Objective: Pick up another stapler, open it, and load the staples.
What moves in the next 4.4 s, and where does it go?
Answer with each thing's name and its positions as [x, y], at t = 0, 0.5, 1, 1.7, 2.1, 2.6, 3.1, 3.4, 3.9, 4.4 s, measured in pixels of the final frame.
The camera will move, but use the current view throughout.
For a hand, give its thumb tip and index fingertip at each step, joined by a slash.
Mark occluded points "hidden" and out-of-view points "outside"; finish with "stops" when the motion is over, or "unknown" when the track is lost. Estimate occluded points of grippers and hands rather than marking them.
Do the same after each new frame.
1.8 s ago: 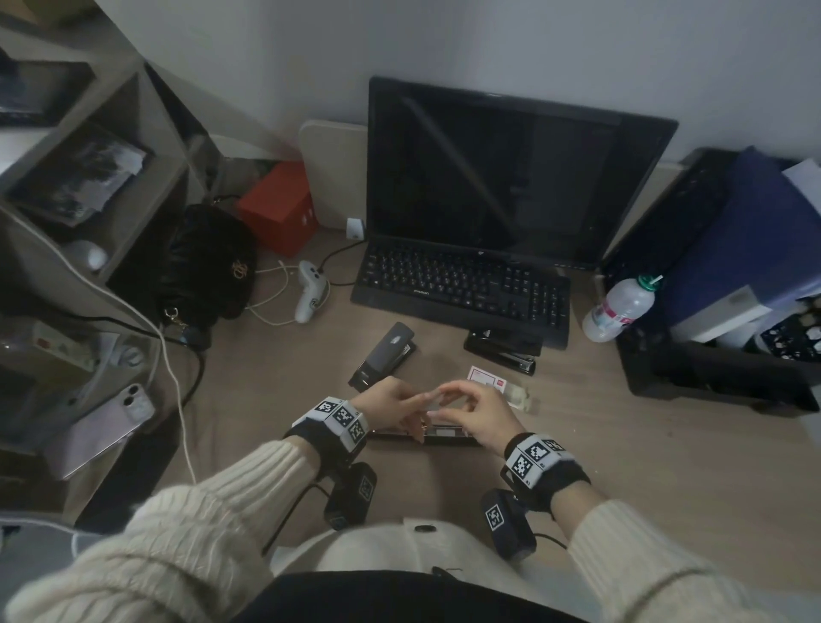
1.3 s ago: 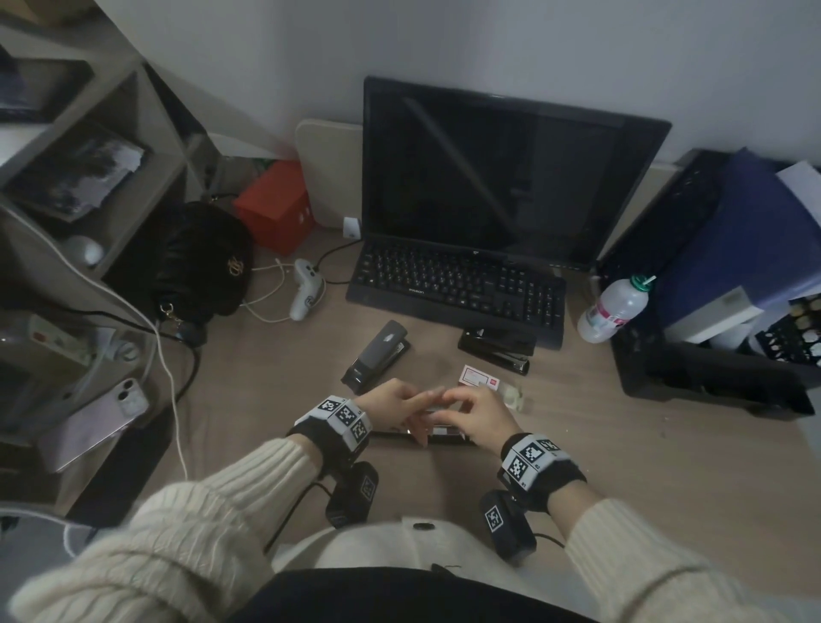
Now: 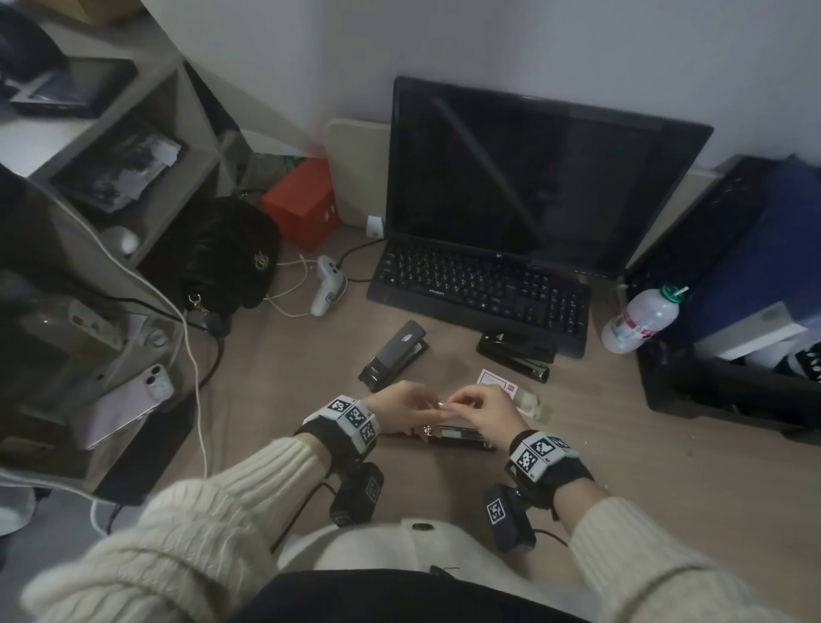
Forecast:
silver staple strip: [444, 406] [447, 392] [441, 407] [473, 434] [473, 432] [474, 429] [473, 430] [474, 433] hidden hidden
left hand: [451, 413]/[441, 417] [450, 405]/[431, 426] [447, 391]/[422, 427] [410, 399]/[408, 426] [407, 401]/[407, 423] [399, 411]/[401, 427] [396, 411]/[399, 430] [394, 412]/[398, 429] [375, 403]/[353, 408] [392, 418]/[368, 449]
right hand: [442, 406]/[444, 409] [447, 389]/[441, 403] [436, 415]/[440, 405] [472, 430]/[477, 427] [472, 427]/[477, 425] [473, 423]/[476, 421] [472, 425]/[477, 424] [469, 433]/[476, 426] [469, 450]/[479, 428] [470, 458]/[488, 438]

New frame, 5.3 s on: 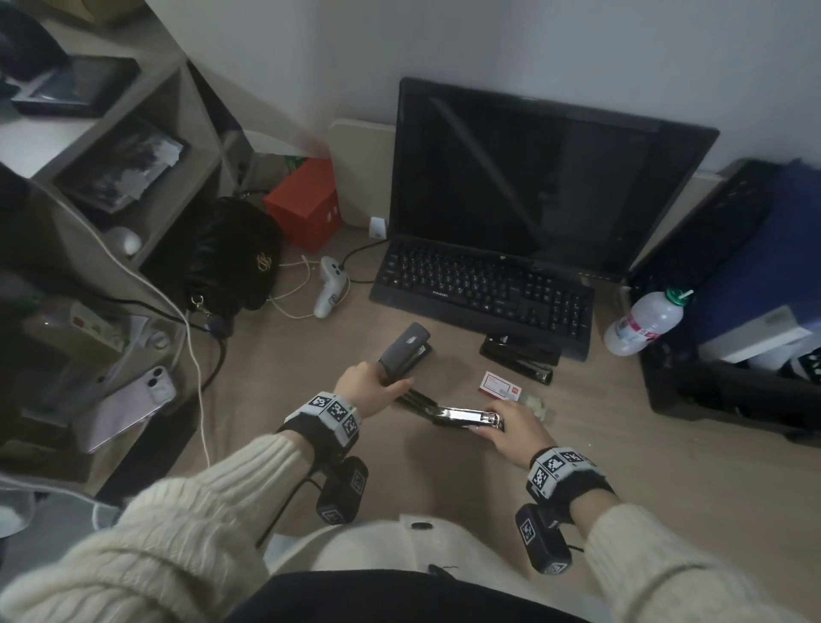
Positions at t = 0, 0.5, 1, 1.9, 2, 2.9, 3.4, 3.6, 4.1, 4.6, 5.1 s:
black stapler: [445, 414] [451, 408] [451, 397] [424, 385] [428, 383] [432, 378] [439, 374] [440, 372] [459, 366] [452, 383] [464, 360]
left hand: [414, 380]/[382, 396] [444, 377]/[423, 386] [461, 375]/[444, 356] [445, 334]/[439, 384] [446, 342]/[445, 381] [446, 325]/[451, 374] [443, 328]/[449, 379] [447, 338]/[445, 374] [455, 384]/[437, 382] [435, 400]/[425, 391] [427, 374]/[435, 349]
right hand: [472, 426]/[482, 415] [472, 413]/[473, 404] [464, 395]/[464, 388] [452, 341]/[445, 358] [455, 336]/[447, 362] [452, 341]/[445, 355] [464, 343]/[455, 354] [465, 340]/[459, 352] [482, 342]/[473, 360] [453, 408]/[453, 369] [460, 385]/[466, 374]

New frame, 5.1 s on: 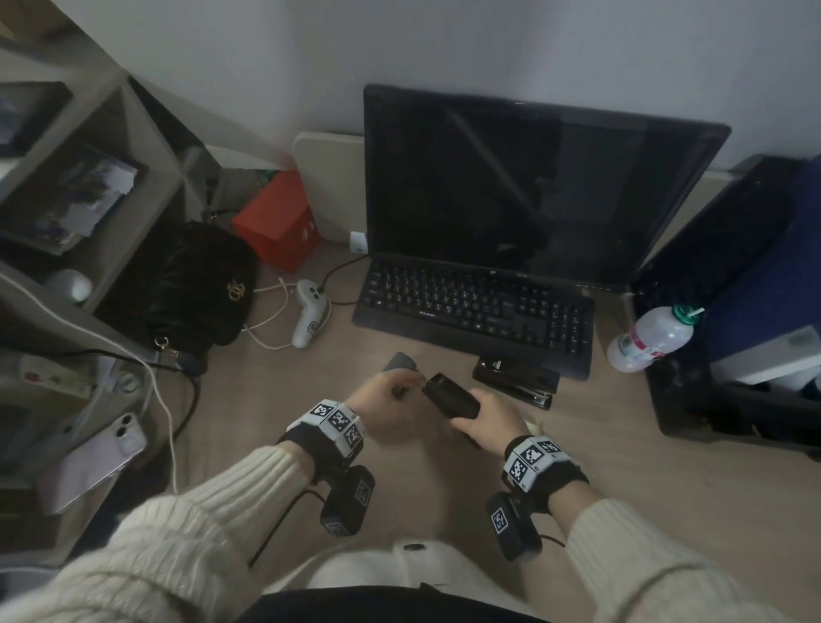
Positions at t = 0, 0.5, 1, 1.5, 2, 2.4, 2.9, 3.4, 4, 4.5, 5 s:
black stapler: [452, 397] [440, 373] [442, 374] stops
gray stapler: [399, 367] [389, 386] [392, 384] [395, 418] [413, 444] [413, 440] [416, 443] [414, 446] [408, 445] stops
left hand: [414, 411]/[421, 381] [394, 382]/[390, 372] [395, 400]/[382, 377] [392, 432]/[386, 410] [402, 464]/[405, 435] [427, 459]/[407, 432] [424, 451]/[409, 428] [401, 452]/[391, 431] [379, 452]/[380, 428] [367, 446]/[367, 428] [361, 444]/[363, 424]
right hand: [450, 421]/[457, 406] [442, 384]/[452, 372] [445, 384]/[462, 361] [449, 405]/[456, 395] [448, 424]/[453, 452] [444, 424]/[452, 453] [456, 426]/[464, 456] [463, 430]/[466, 455] [467, 429]/[469, 447] [479, 440]/[479, 439] [481, 441]/[486, 439]

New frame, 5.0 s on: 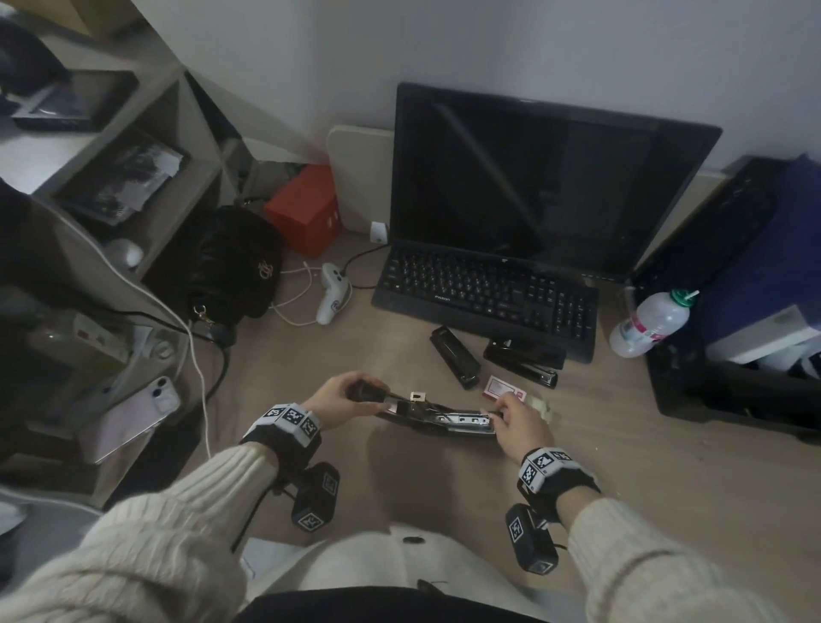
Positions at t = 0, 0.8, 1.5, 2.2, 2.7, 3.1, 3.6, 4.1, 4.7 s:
red and white staple box: [511, 393] [511, 393] [511, 393] [511, 393] [511, 393] [502, 377] [509, 380] [457, 358] [442, 351]
left hand: [383, 406]/[384, 390] [383, 408]/[388, 391] [380, 409]/[383, 391] [388, 404]/[390, 388] [408, 359]/[412, 361] [408, 353]/[415, 357] [434, 335]/[434, 341] [464, 333]/[451, 352] [441, 334]/[437, 341]
right hand: [492, 410]/[497, 409] [473, 403]/[488, 429] [479, 421]/[486, 422] [479, 414]/[489, 421] [506, 411]/[529, 394] [498, 398]/[511, 378] [503, 396]/[517, 379] [463, 369]/[470, 343] [486, 360]/[485, 352]

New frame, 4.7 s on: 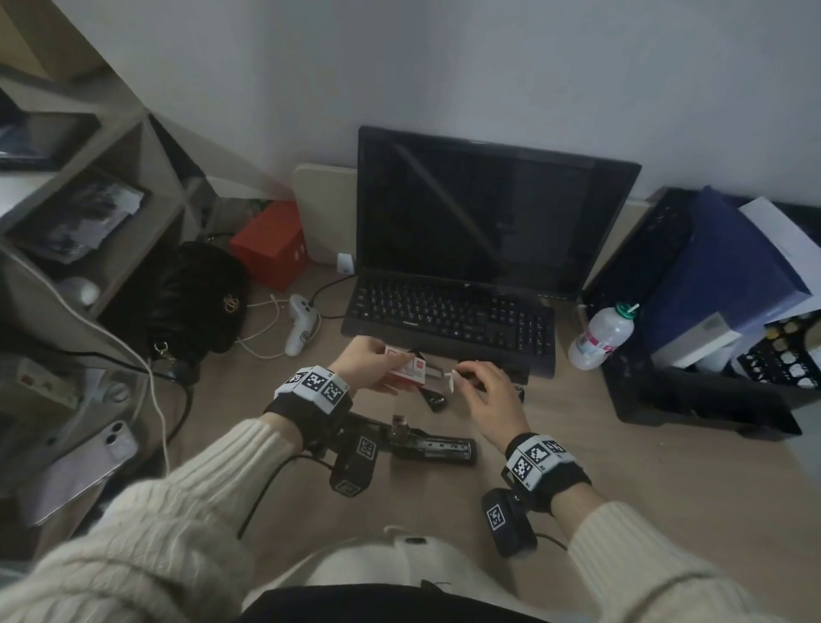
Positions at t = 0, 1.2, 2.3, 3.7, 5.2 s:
red and white staple box: [413, 369] [415, 366] [411, 378] [387, 388] [402, 379]
silver staple strip: hidden hidden [444, 391] [441, 440] hidden
left hand: [411, 356]/[407, 364] [416, 354]/[411, 354] [413, 366]/[408, 370] [388, 375]/[382, 382] [407, 366]/[400, 374]
right hand: [456, 378]/[454, 371] [446, 382]/[451, 378] [445, 396]/[445, 388] [445, 440]/[449, 441] [430, 402]/[426, 394]

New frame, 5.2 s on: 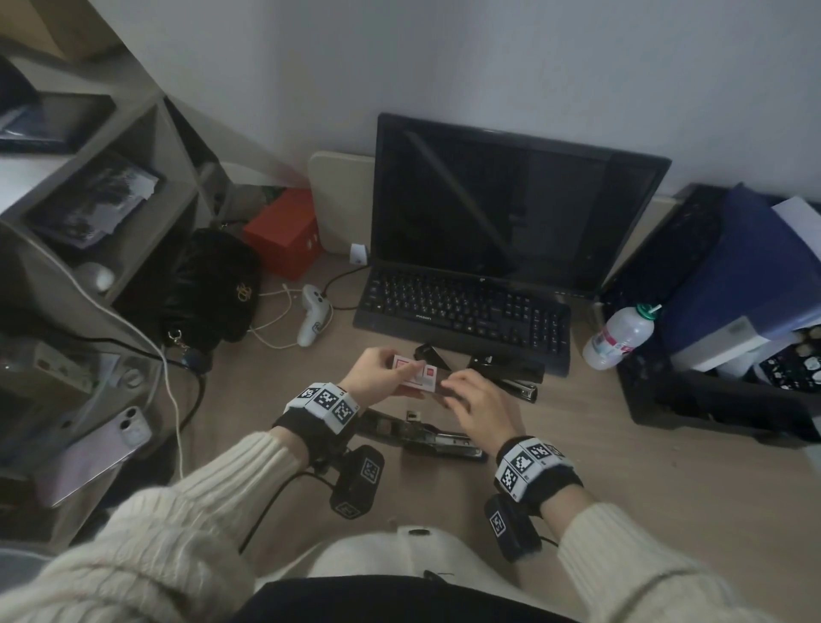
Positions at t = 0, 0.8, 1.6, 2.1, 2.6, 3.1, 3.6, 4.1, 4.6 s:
red and white staple box: [417, 375] [420, 381] [400, 387] [394, 402] stops
silver staple strip: hidden [449, 403] [477, 438] [475, 440] [469, 441] [466, 443] [452, 442] [452, 442] hidden
left hand: [422, 362]/[414, 370] [425, 372]/[416, 376] [403, 376]/[384, 379] [388, 394]/[388, 382] [382, 396]/[384, 376] [377, 398]/[379, 389] [380, 399]/[382, 398] [381, 396]/[378, 396] [389, 403]/[370, 417]
right hand: [444, 399]/[441, 390] [451, 412]/[456, 411] [464, 448]/[479, 451] [466, 440]/[474, 438] [464, 437]/[471, 435] [462, 439]/[465, 429] [467, 453]/[466, 443] [457, 454]/[452, 447] [470, 468]/[472, 438]

